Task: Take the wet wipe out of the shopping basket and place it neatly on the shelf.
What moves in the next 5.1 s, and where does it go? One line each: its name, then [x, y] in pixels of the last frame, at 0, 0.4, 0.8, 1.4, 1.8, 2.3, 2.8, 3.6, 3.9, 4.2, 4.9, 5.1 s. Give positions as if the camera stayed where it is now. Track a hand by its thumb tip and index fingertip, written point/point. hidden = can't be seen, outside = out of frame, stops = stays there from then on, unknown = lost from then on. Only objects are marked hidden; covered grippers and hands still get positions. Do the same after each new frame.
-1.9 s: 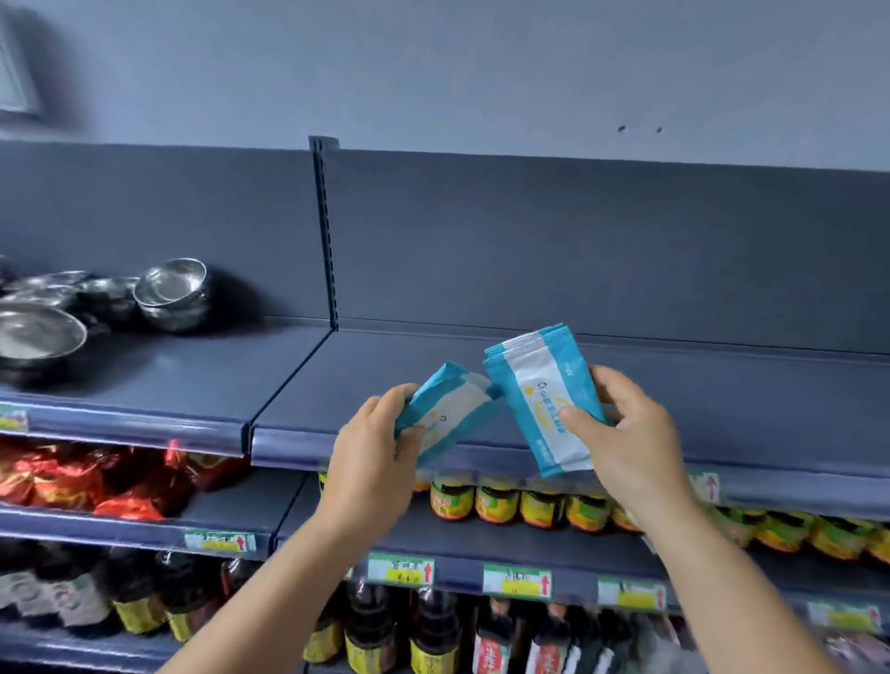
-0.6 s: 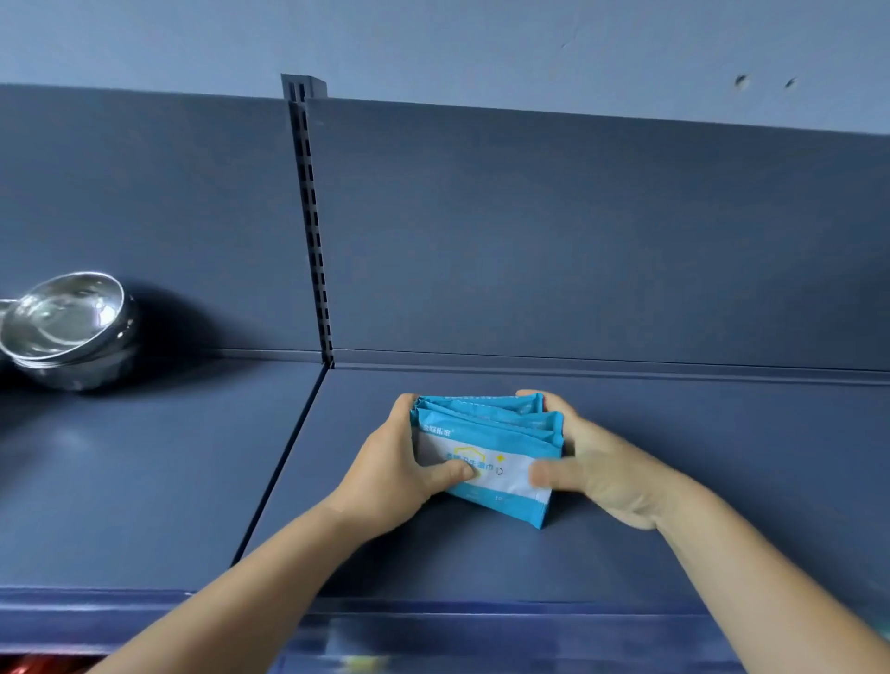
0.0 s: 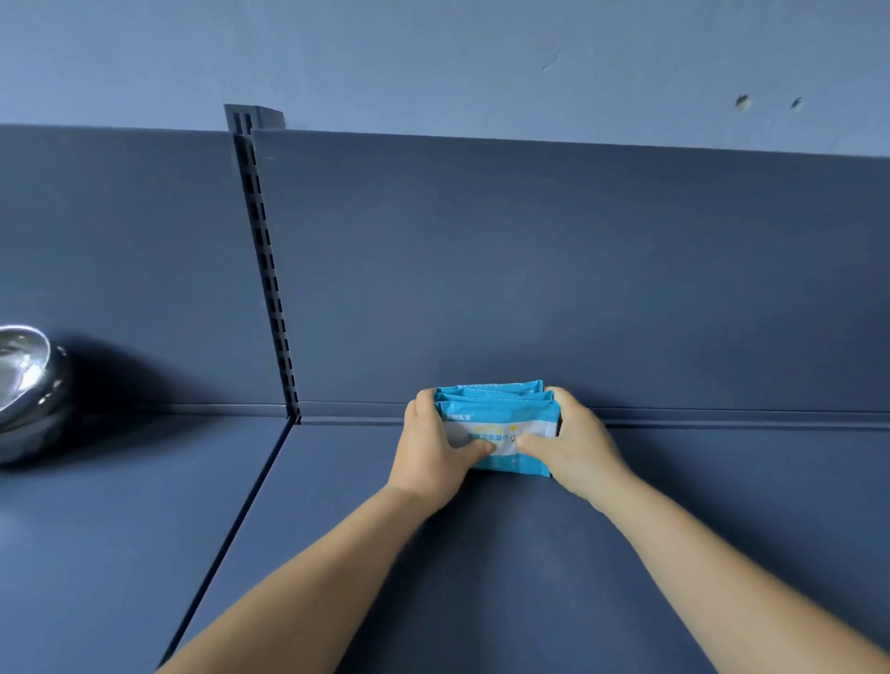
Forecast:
bunch of teal wet wipe packs: [498, 428] [497, 410] [500, 411] [487, 416] [484, 430] stops
left hand: [491, 440]/[457, 399] [492, 417]/[446, 368] [489, 412]/[491, 355] [531, 449]/[523, 368] [731, 634]/[728, 510] unknown
right hand: [520, 437]/[523, 402] [522, 414]/[533, 384] [520, 413]/[514, 365] [540, 442]/[553, 373] [733, 623]/[771, 530] unknown

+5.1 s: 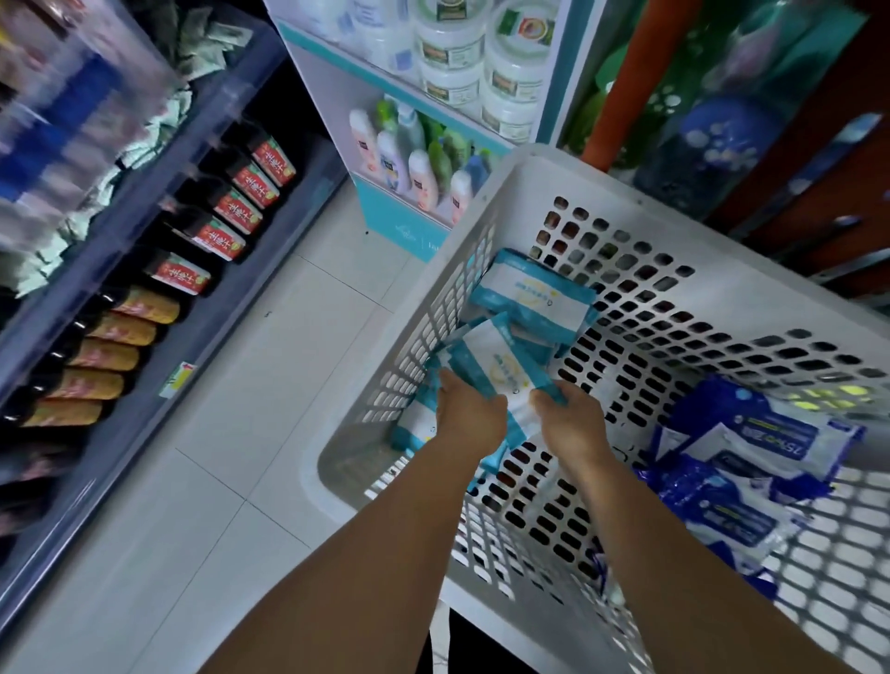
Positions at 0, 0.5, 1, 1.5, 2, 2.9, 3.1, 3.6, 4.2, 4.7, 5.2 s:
bunch of teal wet wipe packs: [501, 372] [500, 361] [481, 376] [487, 379] [478, 321] hidden hidden hidden hidden hidden hidden
left hand: [502, 398]/[450, 373] [498, 366]/[477, 363] [459, 390]/[451, 387] [470, 399]/[464, 394] [420, 331]/[409, 341] unknown
right hand: [539, 390]/[531, 392] [524, 371]/[523, 378] [512, 354]/[516, 279] [564, 321]/[552, 299] [593, 278]/[570, 225] unknown

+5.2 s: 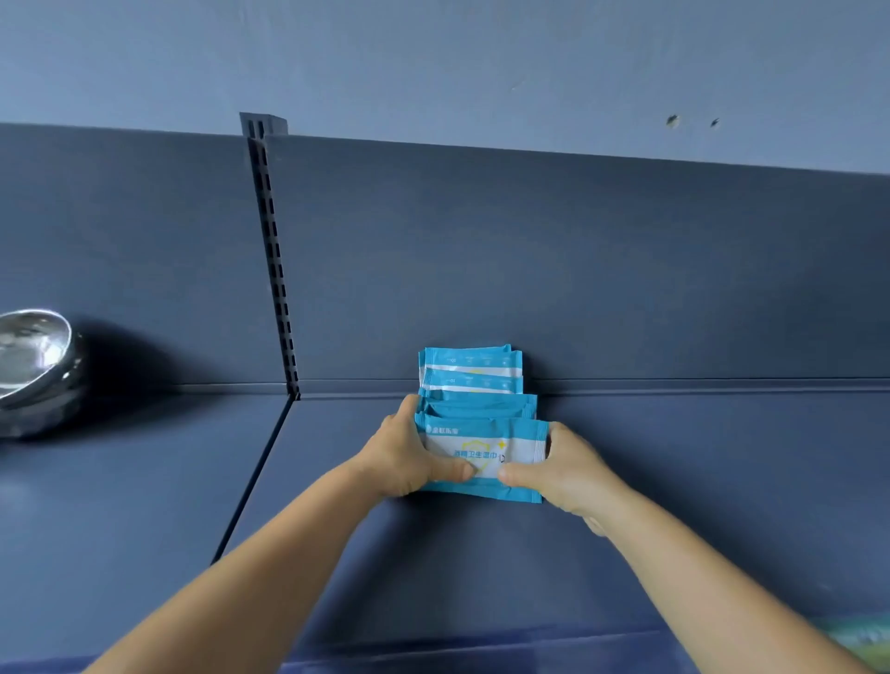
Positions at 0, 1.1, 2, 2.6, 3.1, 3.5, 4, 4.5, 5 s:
bunch of teal wet wipe packs: [481, 449] [482, 409] [491, 415] [473, 410] stops
left hand: [482, 479]/[449, 414] [488, 405]/[451, 320] [503, 427]/[496, 358] outside unknown
right hand: [498, 479]/[507, 447] [490, 411]/[508, 357] [511, 437]/[532, 364] outside unknown

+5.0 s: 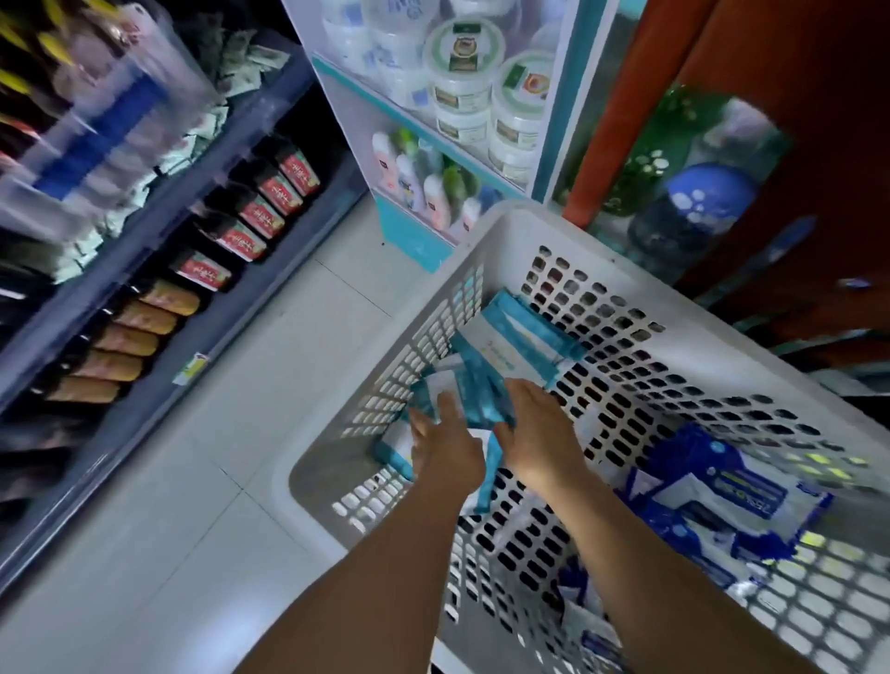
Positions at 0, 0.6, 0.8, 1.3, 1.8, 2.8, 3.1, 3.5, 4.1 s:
bunch of teal wet wipe packs: [466, 396] [475, 397] [484, 390] [484, 385] [484, 390] [19, 341] outside hidden hidden
left hand: [472, 439]/[445, 389] [468, 416]/[423, 391] [467, 413]/[435, 399] [464, 411]/[445, 397] [467, 403]/[450, 391] outside unknown
right hand: [495, 419]/[501, 390] [516, 384]/[537, 340] [520, 376]/[535, 360] [505, 377]/[519, 357] [502, 390]/[524, 379] [170, 315]/[217, 289] unknown

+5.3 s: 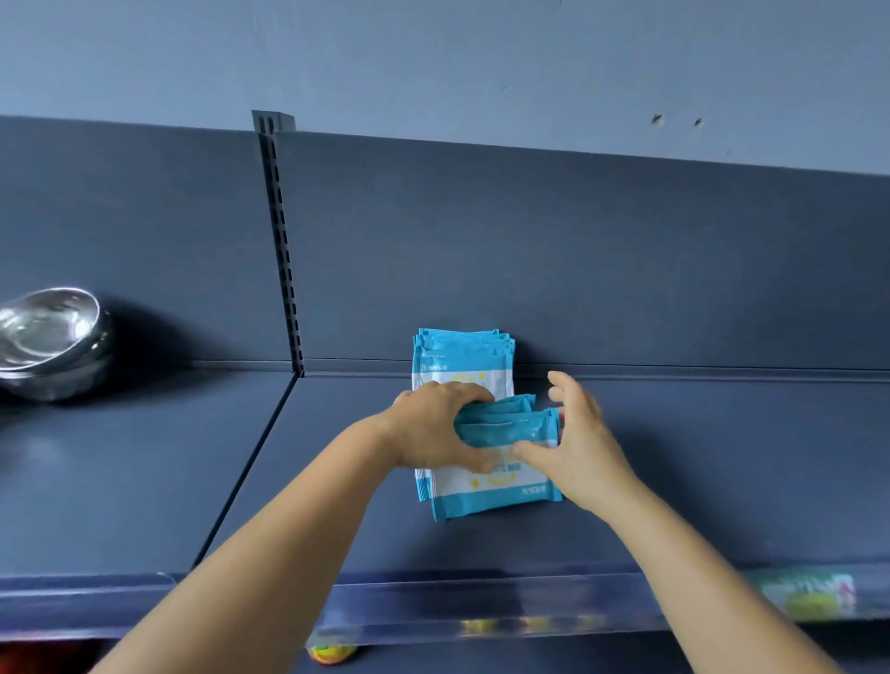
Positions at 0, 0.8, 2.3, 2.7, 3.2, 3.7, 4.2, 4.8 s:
bunch of teal wet wipe packs: [489, 461] [478, 431] [469, 409] [471, 409] [473, 404] [472, 416] [472, 416] hidden
left hand: [500, 459]/[491, 403] [467, 445]/[423, 360] [469, 433]/[432, 335] [473, 445]/[464, 348] [480, 426]/[468, 355] [496, 438]/[482, 365] [743, 598]/[729, 494] unknown
right hand: [511, 443]/[545, 372] [489, 430]/[504, 375] [468, 436]/[512, 332] [465, 436]/[487, 351] [478, 433]/[486, 354] [493, 433]/[509, 367] [754, 602]/[786, 505] unknown

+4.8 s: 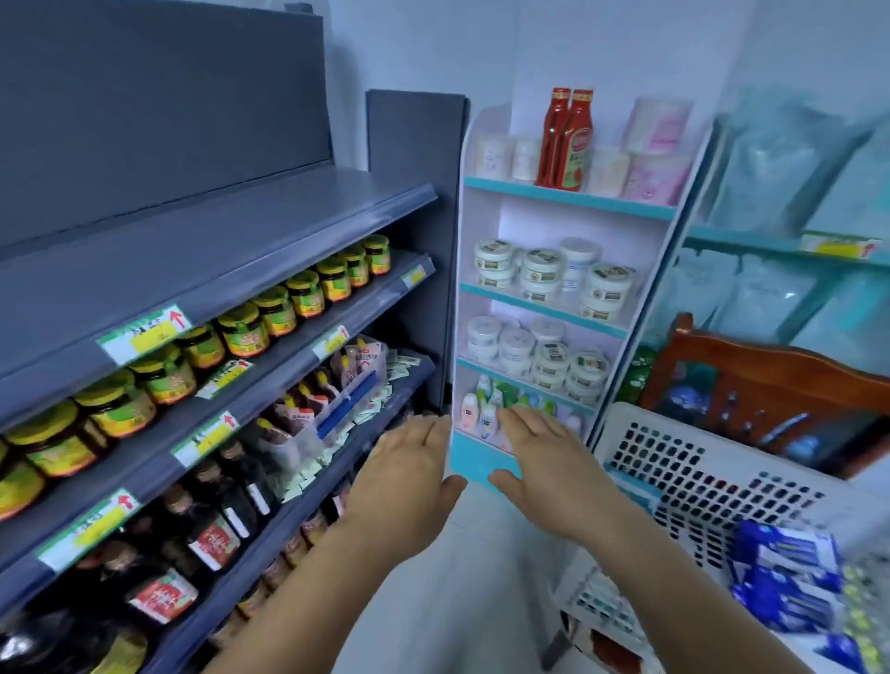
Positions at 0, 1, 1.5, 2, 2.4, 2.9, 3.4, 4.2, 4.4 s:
bunch of teal wet wipe packs: hidden [635, 515] [635, 515] [635, 515] [624, 515] [633, 500] [629, 501] [654, 500] [673, 476]
left hand: [469, 459]/[454, 393] [664, 487]/[659, 455] [652, 521]/[636, 490] [641, 546]/[619, 509] [637, 551]/[620, 511] [640, 511]/[621, 511] [624, 508]/[615, 509] [640, 512]/[631, 504] [652, 494]/[653, 485]
right hand: [486, 460]/[495, 396] [689, 494]/[698, 468] [681, 518]/[676, 495] [640, 533]/[630, 512] [637, 538]/[640, 539] [641, 515]/[637, 514] [640, 508]/[627, 501] [662, 503]/[662, 494] [683, 479]/[687, 472]

